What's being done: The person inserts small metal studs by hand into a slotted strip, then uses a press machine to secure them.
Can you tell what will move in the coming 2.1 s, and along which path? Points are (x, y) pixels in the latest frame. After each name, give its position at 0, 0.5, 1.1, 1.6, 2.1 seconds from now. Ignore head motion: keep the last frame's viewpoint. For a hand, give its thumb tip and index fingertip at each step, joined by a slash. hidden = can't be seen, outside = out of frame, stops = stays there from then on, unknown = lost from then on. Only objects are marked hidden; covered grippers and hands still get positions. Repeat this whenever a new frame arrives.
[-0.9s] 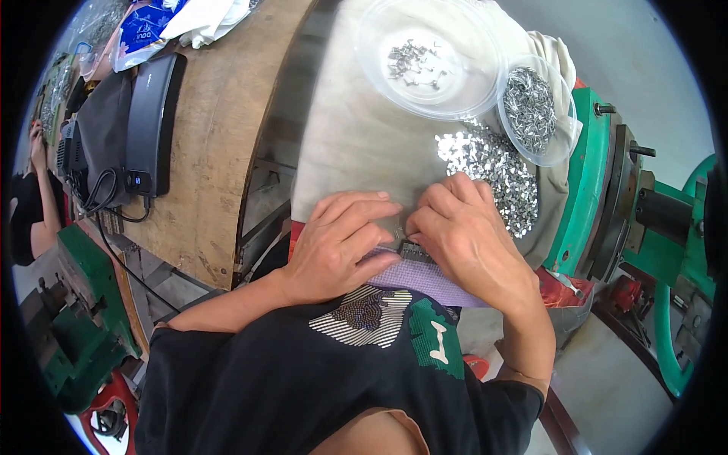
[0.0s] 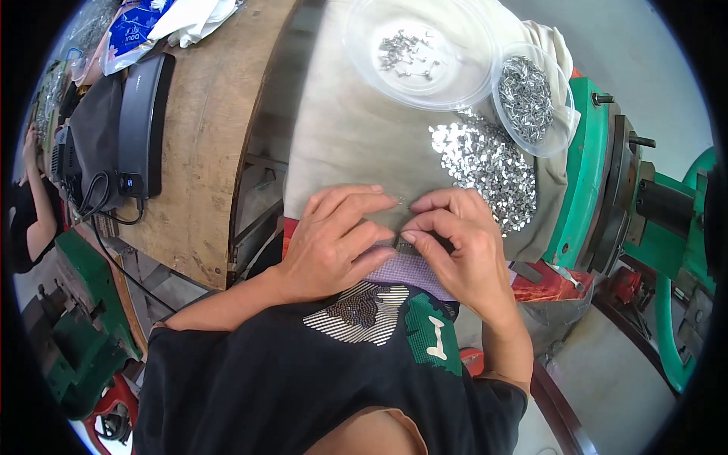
right hand: (413, 237)/(417, 228) (418, 237)/(422, 223) (513, 277)/(530, 265) (514, 285)/(528, 270) (513, 284)/(526, 270)

